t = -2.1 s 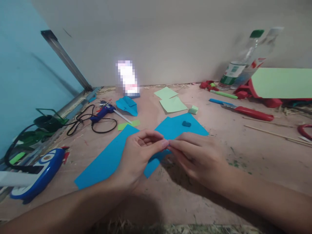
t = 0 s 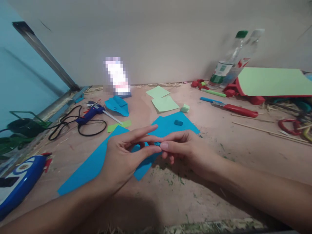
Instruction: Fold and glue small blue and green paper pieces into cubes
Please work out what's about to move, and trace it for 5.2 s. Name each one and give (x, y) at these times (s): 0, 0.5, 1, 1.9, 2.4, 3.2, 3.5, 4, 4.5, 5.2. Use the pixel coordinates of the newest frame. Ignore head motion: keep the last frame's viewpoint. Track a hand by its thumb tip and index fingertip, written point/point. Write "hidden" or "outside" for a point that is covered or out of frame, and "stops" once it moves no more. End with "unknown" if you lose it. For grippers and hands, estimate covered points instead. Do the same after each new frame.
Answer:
narrow blue paper strip: (157, 144) (159, 147) (160, 147) (160, 147) (159, 147) (155, 152) (158, 144) stops
left hand: (162, 145)/(158, 127) (160, 144)/(158, 140) (164, 147)/(165, 147) (158, 144)/(161, 146) (158, 147)/(161, 147) (160, 151)/(158, 153) (161, 148)/(159, 144) (161, 144)/(158, 139) (162, 143)/(159, 136) (162, 142)/(154, 139)
right hand: (156, 144)/(157, 148) (158, 147)/(160, 154) (159, 147)/(163, 153) (160, 146)/(166, 153) (159, 149)/(159, 155) (157, 153)/(158, 159) (158, 147)/(160, 149) (159, 143)/(159, 146) (163, 143)/(160, 149) (160, 142)/(159, 146)

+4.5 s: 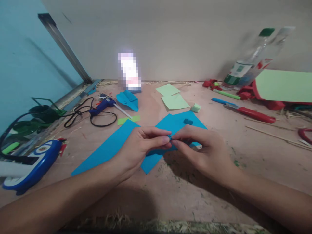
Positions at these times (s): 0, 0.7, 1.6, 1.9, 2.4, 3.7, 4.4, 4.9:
narrow blue paper strip: (170, 138) (172, 140) (178, 155) (178, 155) (172, 183) (173, 143) (171, 145) (173, 147)
left hand: (174, 140)/(171, 133) (174, 140)/(166, 136) (176, 150)/(172, 144) (176, 150)/(170, 145) (170, 166)/(162, 154) (175, 145)/(169, 141) (167, 145)/(175, 148) (167, 146)/(181, 149)
right hand: (175, 140)/(172, 146) (173, 139)/(170, 143) (172, 149)/(176, 146) (171, 147)/(176, 147) (171, 149)/(174, 158) (169, 145)/(181, 160) (170, 149)/(172, 153) (169, 147)/(175, 153)

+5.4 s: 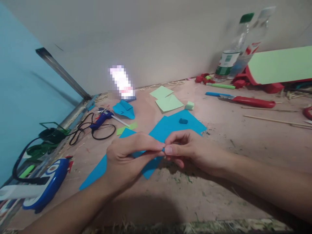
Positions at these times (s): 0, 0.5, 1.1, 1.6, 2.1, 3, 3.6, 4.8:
narrow blue paper strip: (163, 150) (161, 146) (162, 147) (162, 145) (164, 144) (162, 147) stops
left hand: (160, 150)/(166, 148) (163, 148)/(160, 145) (161, 148)/(160, 147) (165, 147)/(159, 144) (161, 145)/(164, 148) (158, 147)/(162, 152) (160, 145)/(164, 141) (164, 147)/(159, 144)
right hand: (161, 153)/(167, 152) (160, 150)/(168, 156) (159, 152)/(172, 157) (156, 150)/(172, 155) (162, 149)/(170, 154) (160, 150)/(166, 152) (160, 147)/(165, 148) (161, 145)/(162, 151)

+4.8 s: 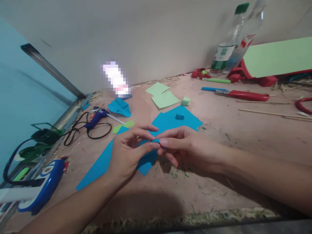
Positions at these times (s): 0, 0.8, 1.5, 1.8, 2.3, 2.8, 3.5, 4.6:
narrow blue paper strip: (156, 141) (158, 145) (159, 145) (160, 148) (158, 143) (156, 135) (161, 137) (158, 138)
left hand: (160, 143)/(155, 140) (162, 144)/(162, 144) (161, 143)/(164, 144) (161, 144)/(165, 148) (159, 142)/(161, 144) (160, 139)/(155, 137) (165, 147)/(162, 147) (161, 143)/(158, 146)
right hand: (156, 141)/(158, 147) (157, 144)/(159, 149) (156, 146)/(160, 147) (156, 149)/(160, 148) (154, 142)/(160, 149) (157, 133)/(157, 133) (157, 133)/(162, 135) (157, 139)/(159, 137)

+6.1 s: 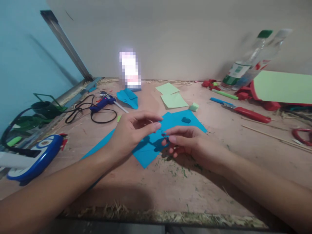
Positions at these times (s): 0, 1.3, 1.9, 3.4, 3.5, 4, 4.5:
narrow blue paper strip: (163, 133) (164, 137) (167, 139) (180, 123) stops
dark blue hot glue gun: (103, 103) (103, 103) (103, 103) (103, 103) (103, 103) (107, 99) (94, 81)
left hand: (162, 125)/(163, 121) (164, 132)/(166, 131) (166, 134)/(170, 134) (123, 87)/(126, 85) (111, 80)/(114, 80) (115, 101)/(113, 96) (101, 79)/(104, 79)
right hand: (166, 137)/(164, 135) (168, 140)/(164, 137) (167, 144)/(166, 134) (179, 120)/(180, 119) (178, 121)/(180, 120) (181, 124)/(184, 122) (180, 125)/(180, 123)

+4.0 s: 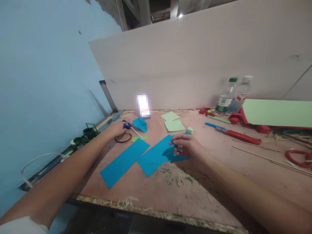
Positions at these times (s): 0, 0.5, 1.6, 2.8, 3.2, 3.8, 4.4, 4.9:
dark blue hot glue gun: (126, 125) (121, 115) hidden hidden hidden hidden (145, 136) (145, 135)
left hand: (131, 126)/(130, 123) (125, 114)/(126, 113) unknown

